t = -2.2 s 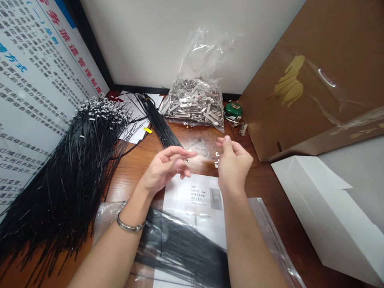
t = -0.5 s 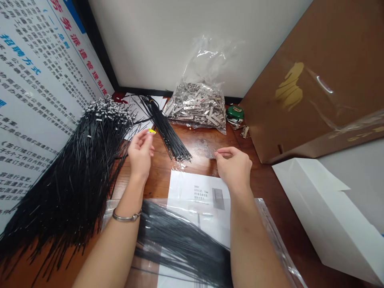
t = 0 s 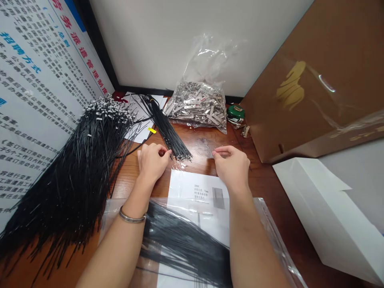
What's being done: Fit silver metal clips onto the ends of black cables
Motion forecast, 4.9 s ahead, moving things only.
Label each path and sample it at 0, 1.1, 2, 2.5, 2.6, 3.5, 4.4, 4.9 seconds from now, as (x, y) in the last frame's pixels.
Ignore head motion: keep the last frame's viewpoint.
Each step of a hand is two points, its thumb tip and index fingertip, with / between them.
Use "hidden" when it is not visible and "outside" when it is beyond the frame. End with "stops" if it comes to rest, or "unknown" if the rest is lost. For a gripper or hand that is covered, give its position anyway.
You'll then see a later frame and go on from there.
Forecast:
thin black cable: (167, 150) (172, 157) (175, 161) (195, 160) (192, 158) (180, 208) (166, 209) (163, 209)
small silver metal clip: (213, 152) (184, 150) hidden hidden hidden (194, 147) (191, 150) (189, 152)
left hand: (171, 150)/(167, 155) (192, 160)/(188, 165) (191, 155)/(185, 161) (178, 160)/(180, 157) (178, 164)/(182, 161) (194, 162)/(188, 161) (185, 147)/(184, 151) (186, 150)/(184, 153)
right hand: (215, 153)/(213, 153) (190, 154)/(190, 154) (193, 165)/(194, 164) (219, 159)/(219, 161) (225, 155)/(225, 156) (200, 145)/(203, 147) (182, 165)/(182, 166) (188, 153)/(190, 155)

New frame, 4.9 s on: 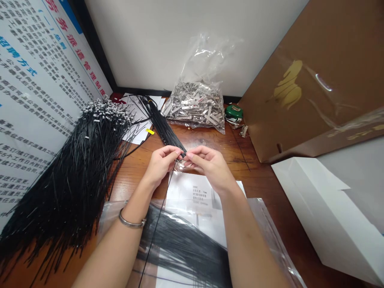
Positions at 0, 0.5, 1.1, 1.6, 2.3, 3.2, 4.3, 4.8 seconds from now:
thin black cable: (161, 211) (155, 210) (157, 211) (156, 209) (160, 200) (156, 201) stops
left hand: (184, 151)/(182, 154) (189, 155)/(184, 161) (187, 157)/(185, 162) (187, 158)/(186, 163) (187, 154)/(185, 157) (186, 153)/(185, 153) (186, 152)/(185, 152) (190, 153)/(186, 153)

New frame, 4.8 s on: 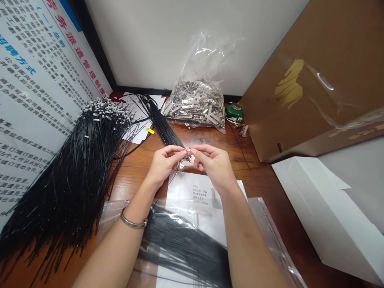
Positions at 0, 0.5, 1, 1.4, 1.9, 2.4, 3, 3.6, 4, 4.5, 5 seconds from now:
thin black cable: (157, 201) (158, 199) (156, 200) (157, 200) (161, 198) (164, 188) (173, 178) (168, 217) (178, 216) (197, 218) (170, 208)
left hand: (190, 152)/(186, 152) (191, 152)/(186, 154) (190, 152)/(187, 153) (187, 151)/(187, 153) (186, 150)/(185, 151) (181, 146)/(181, 148) (182, 145)/(179, 148) (181, 147)/(181, 147) (180, 146)/(179, 145) (178, 147)/(181, 146) (177, 144)/(177, 144)
right hand: (189, 151)/(189, 150) (187, 153)/(187, 150) (188, 151)/(188, 151) (189, 150)/(189, 149) (188, 150)/(189, 151) (184, 155)/(185, 156) (172, 173)/(173, 175) (182, 168)/(184, 170) (181, 166)/(180, 168) (178, 174)/(179, 176) (176, 172)/(175, 173)

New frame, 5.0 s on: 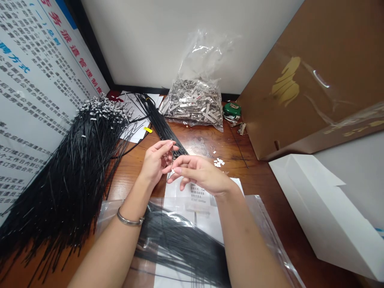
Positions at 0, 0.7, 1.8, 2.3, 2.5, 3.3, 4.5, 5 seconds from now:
thin black cable: (167, 206) (162, 213) (157, 214) (154, 214) (154, 213) (152, 211) stops
left hand: (174, 143)/(174, 143) (182, 149)/(182, 151) (187, 153)/(187, 154) (187, 153)/(187, 156) (187, 154)/(187, 157) (185, 154)/(186, 156) (185, 153)/(184, 156) (186, 152)/(182, 154)
right hand: (172, 171)/(172, 172) (186, 149)/(188, 149) (187, 149)/(188, 152) stops

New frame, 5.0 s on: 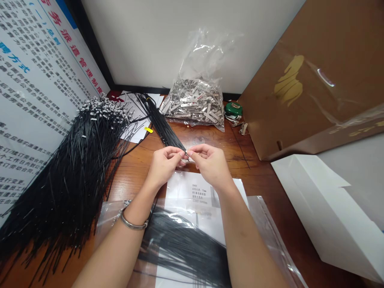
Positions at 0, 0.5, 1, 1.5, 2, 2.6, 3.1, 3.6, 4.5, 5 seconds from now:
thin black cable: (153, 210) (153, 210) (153, 210) (154, 209) (154, 209) (165, 200) (179, 191) hidden hidden hidden
small silver metal clip: (185, 152) (186, 153) (185, 153) (185, 151) (185, 150) (202, 137) (213, 137) hidden hidden hidden
small silver metal clip: hidden hidden hidden hidden hidden hidden hidden (214, 154) (208, 152) (205, 149)
left hand: (188, 153)/(184, 155) (188, 153)/(184, 156) (188, 152)/(184, 155) (188, 149)/(184, 153) (188, 151)/(184, 154) (194, 155)/(187, 155) (195, 172)/(198, 163) (130, 129)/(133, 123) (158, 146)/(156, 147) (165, 151)/(164, 151)
right hand: (187, 151)/(188, 153) (186, 152)/(188, 154) (186, 152)/(187, 153) (186, 153)/(186, 152) (186, 154)/(185, 153) (190, 146)/(193, 146) (228, 133)/(224, 136) (215, 154)/(218, 152) (211, 154)/(208, 155) (208, 151)/(204, 153)

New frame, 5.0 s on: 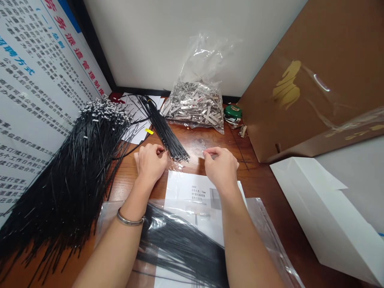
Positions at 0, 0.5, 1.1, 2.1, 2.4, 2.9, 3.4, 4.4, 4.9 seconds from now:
thin black cable: (164, 151) (165, 150) (172, 153) (173, 157) (174, 160) (176, 165) (181, 163) (166, 210) (172, 216)
small silver metal clip: (205, 151) (202, 148) (184, 152) (181, 155) (185, 153) (190, 149) (195, 146) (192, 146) hidden
left hand: (165, 153)/(164, 153) (166, 149)/(166, 154) (183, 152)/(176, 151) (182, 149)/(180, 155) (177, 143)/(178, 149) (175, 145)/(179, 141) (179, 158)/(184, 155) (193, 161)/(188, 158) (186, 151)/(185, 155)
right hand: (207, 153)/(203, 154) (201, 148)/(200, 150) (183, 156)/(182, 152) (181, 159)/(182, 157) (186, 164)/(186, 162) (182, 174)/(182, 173) (198, 144)/(201, 143) (194, 145)/(195, 144) (178, 163)/(178, 163)

